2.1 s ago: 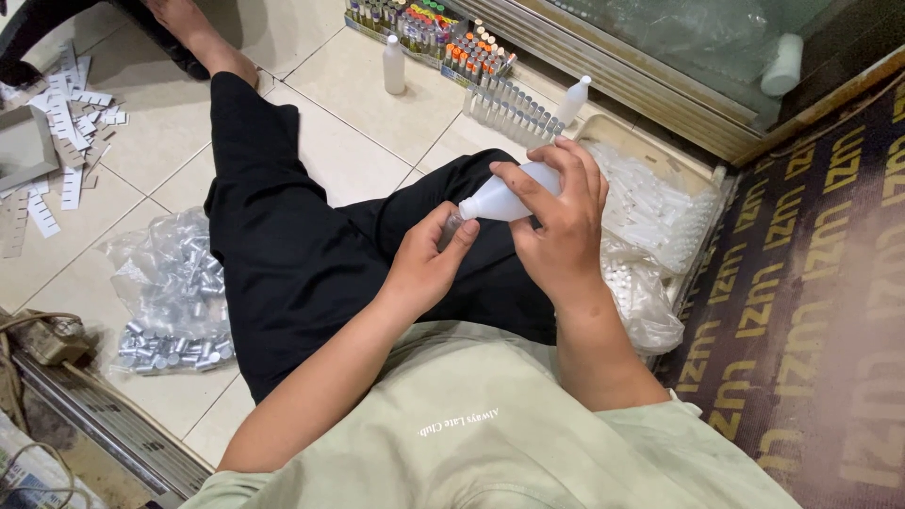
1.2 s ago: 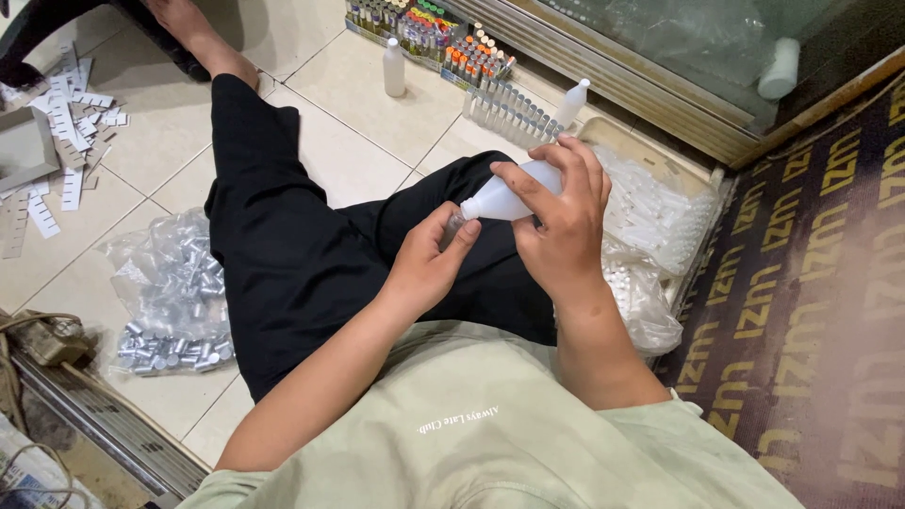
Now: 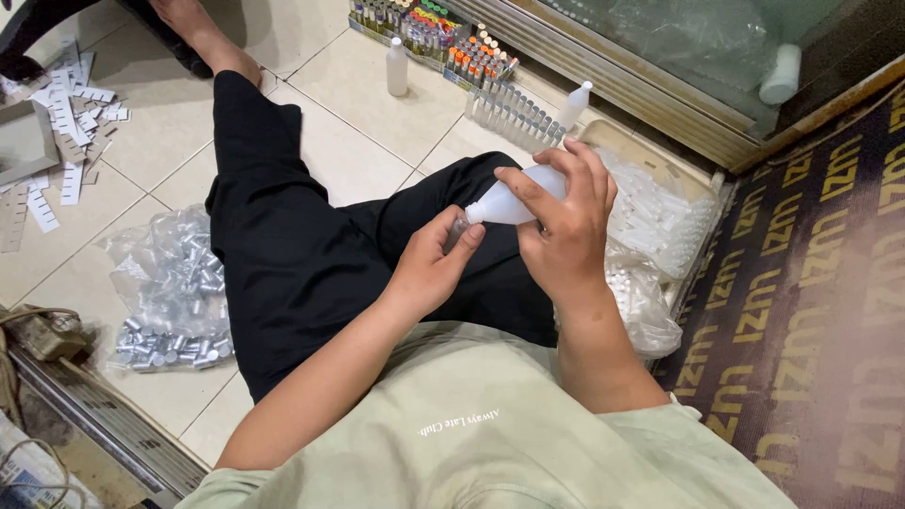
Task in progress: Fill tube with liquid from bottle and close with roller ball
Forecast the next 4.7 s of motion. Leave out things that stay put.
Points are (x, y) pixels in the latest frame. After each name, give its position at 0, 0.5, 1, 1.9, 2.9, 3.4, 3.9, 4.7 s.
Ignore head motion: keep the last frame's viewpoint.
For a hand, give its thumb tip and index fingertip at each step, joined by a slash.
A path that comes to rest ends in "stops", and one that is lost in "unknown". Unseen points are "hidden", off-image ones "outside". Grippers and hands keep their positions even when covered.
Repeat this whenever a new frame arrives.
translucent plastic squeeze bottle: (515, 197) (514, 197) (514, 198) (515, 196) (515, 196) (514, 197) (503, 204) (580, 203)
small clear glass tube: (457, 229) (456, 230) (456, 231) (458, 229) (456, 228) (457, 228) (450, 224) (410, 146)
left hand: (476, 224)/(470, 247) (477, 225)/(472, 248) (478, 223)/(473, 248) (477, 223)/(472, 247) (479, 223)/(471, 246) (478, 222)/(471, 247) (473, 216)/(465, 235) (428, 139)/(431, 159)
right hand: (537, 200)/(500, 174) (543, 202)/(500, 175) (541, 204)/(499, 175) (543, 204)/(500, 172) (541, 201)/(500, 173) (541, 202)/(500, 172) (485, 223)/(492, 171) (563, 207)/(591, 194)

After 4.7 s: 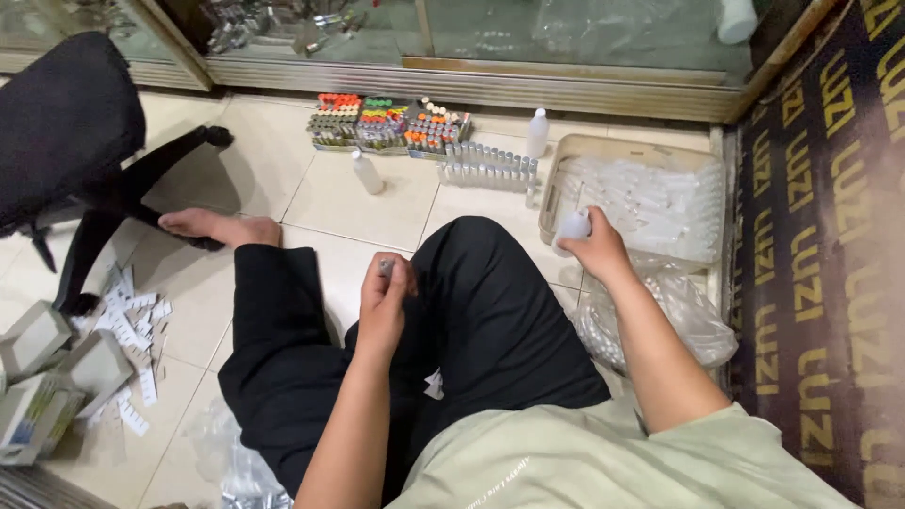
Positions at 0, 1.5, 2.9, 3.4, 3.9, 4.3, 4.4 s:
translucent plastic squeeze bottle: (573, 230) (554, 253) stops
small clear glass tube: (385, 271) (395, 256) (384, 269) (387, 293) (427, 317) (457, 336) (454, 334)
white roller ball insert: hidden hidden hidden (431, 282) (430, 318) (456, 334) (454, 333)
left hand: (397, 259)/(408, 272) (407, 251)/(411, 259) (393, 265)/(407, 270) (395, 295)/(415, 284) (439, 320)/(452, 314) (465, 329)/(474, 335) (464, 329)/(473, 335)
right hand: (558, 240)/(582, 214) (698, 242)/(700, 248) (604, 220)/(605, 212) (432, 290)/(412, 270) (427, 327)/(421, 314) (457, 337)/(452, 330) (455, 337)/(451, 330)

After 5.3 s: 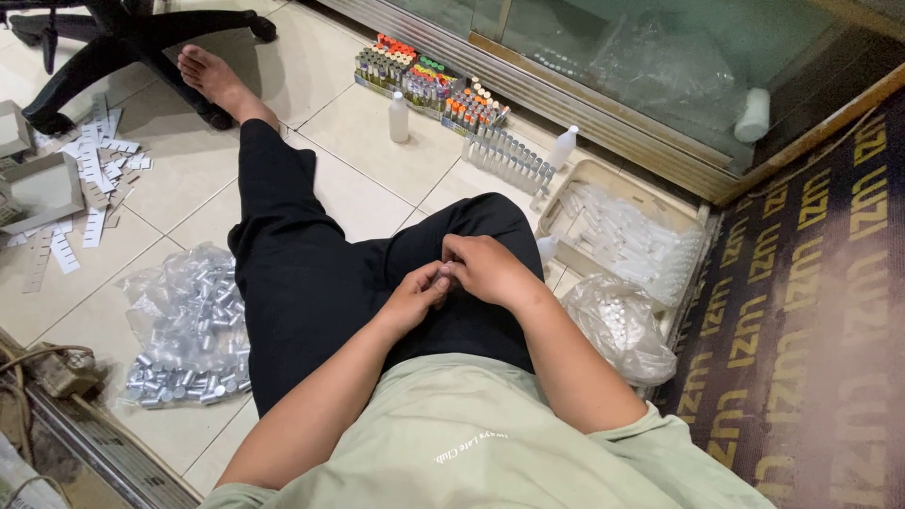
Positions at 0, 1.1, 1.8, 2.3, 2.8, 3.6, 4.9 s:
left hand: (449, 277)/(457, 281) (438, 291)/(446, 289) (439, 292)/(446, 290) (435, 295)/(440, 295) (440, 287)/(442, 281) (432, 284)/(429, 286) (428, 263)/(440, 273)
right hand: (448, 264)/(442, 258) (435, 276)/(446, 281) (435, 278)/(444, 283) (432, 280)/(444, 285) (438, 274)/(444, 278) (432, 272)/(437, 278) (453, 255)/(447, 252)

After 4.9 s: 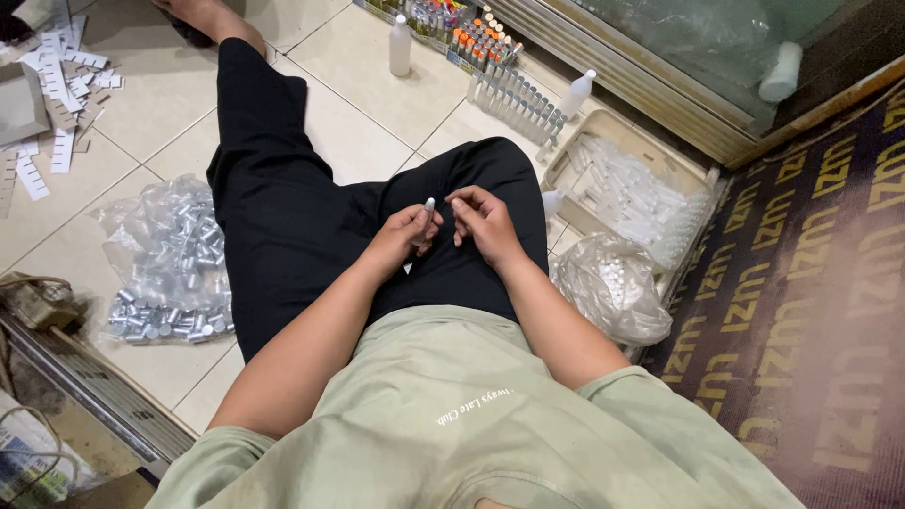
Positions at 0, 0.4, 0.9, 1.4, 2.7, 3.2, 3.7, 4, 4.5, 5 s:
right hand: (454, 201)/(447, 198) (443, 216)/(432, 196) (448, 225)/(432, 193) (449, 222)/(433, 196) (448, 226)/(430, 190) (450, 225)/(433, 192) stops

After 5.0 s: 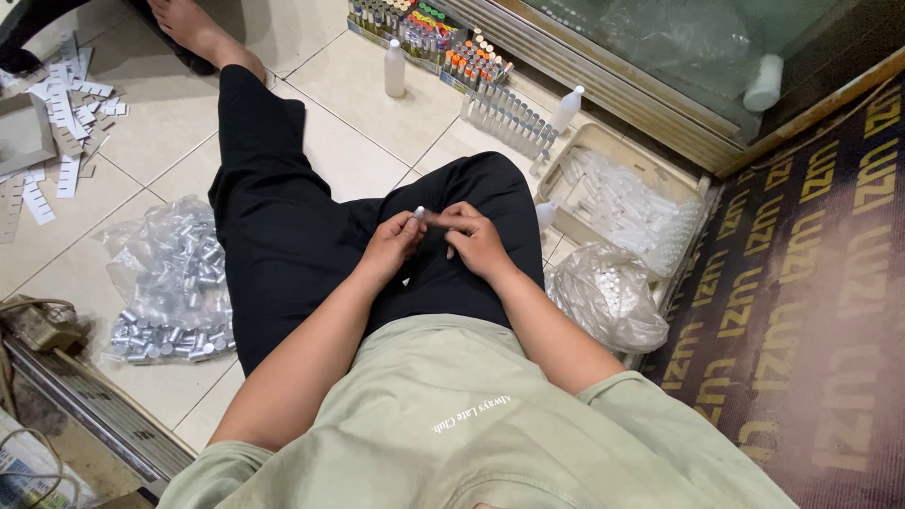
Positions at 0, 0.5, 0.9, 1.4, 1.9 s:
right hand: (452, 235)/(431, 211) (445, 232)/(430, 217) (435, 223)/(431, 212) stops

